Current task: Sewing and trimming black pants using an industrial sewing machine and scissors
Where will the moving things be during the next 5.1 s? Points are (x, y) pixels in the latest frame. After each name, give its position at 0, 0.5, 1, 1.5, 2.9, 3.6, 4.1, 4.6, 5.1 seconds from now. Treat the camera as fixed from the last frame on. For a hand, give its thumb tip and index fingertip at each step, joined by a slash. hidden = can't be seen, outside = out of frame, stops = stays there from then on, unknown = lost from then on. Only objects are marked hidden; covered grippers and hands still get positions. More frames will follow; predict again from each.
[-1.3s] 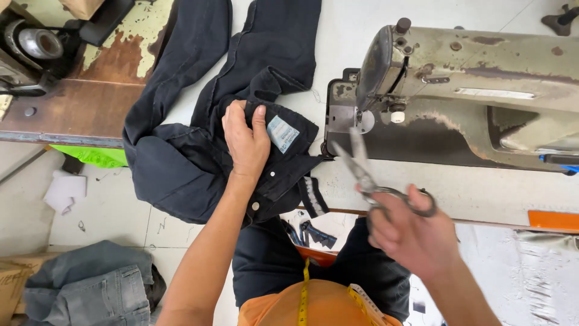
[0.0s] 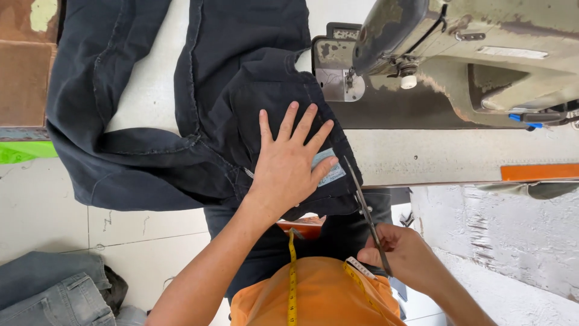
black pants: (222, 113) (222, 107) (222, 105) (225, 101) (217, 94) (214, 95) (211, 97) (207, 97) (209, 85)
metal tailor's scissors: (365, 213) (368, 213) (374, 207) (378, 210) (369, 203) (366, 206) (362, 209) (354, 194) (347, 186)
left hand: (337, 158)/(332, 120) (341, 166)/(336, 128) (331, 144)/(323, 104) (315, 98)/(312, 62) (302, 122)/(299, 80) (310, 134)/(312, 87) (310, 144)/(311, 96) (308, 127)/(307, 96) (313, 117)/(303, 111)
right hand: (355, 251)/(372, 256) (360, 249)/(384, 260) (362, 240)/(388, 252) (364, 240)/(396, 252) (355, 236)/(398, 243) (356, 241)/(400, 248) (351, 242)/(383, 258) (342, 226)/(372, 242) (331, 219)/(363, 230)

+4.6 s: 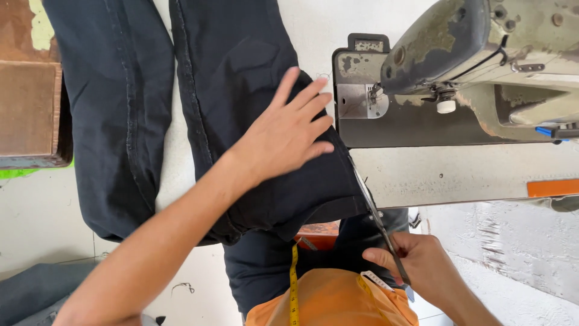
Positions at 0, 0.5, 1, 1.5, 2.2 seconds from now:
black pants: (224, 122) (225, 108) (218, 102) (218, 99) (225, 125)
metal tailor's scissors: (376, 217) (369, 208) (360, 193) (359, 188) (485, 143)
left hand: (331, 151)/(329, 119) (335, 140)/(324, 134) (323, 117)/(312, 116) (323, 119)/(312, 118) outside
right hand: (365, 252)/(398, 269) (354, 244)/(388, 256) (346, 228)/(386, 238) (345, 220)/(379, 235) (473, 178)/(490, 182)

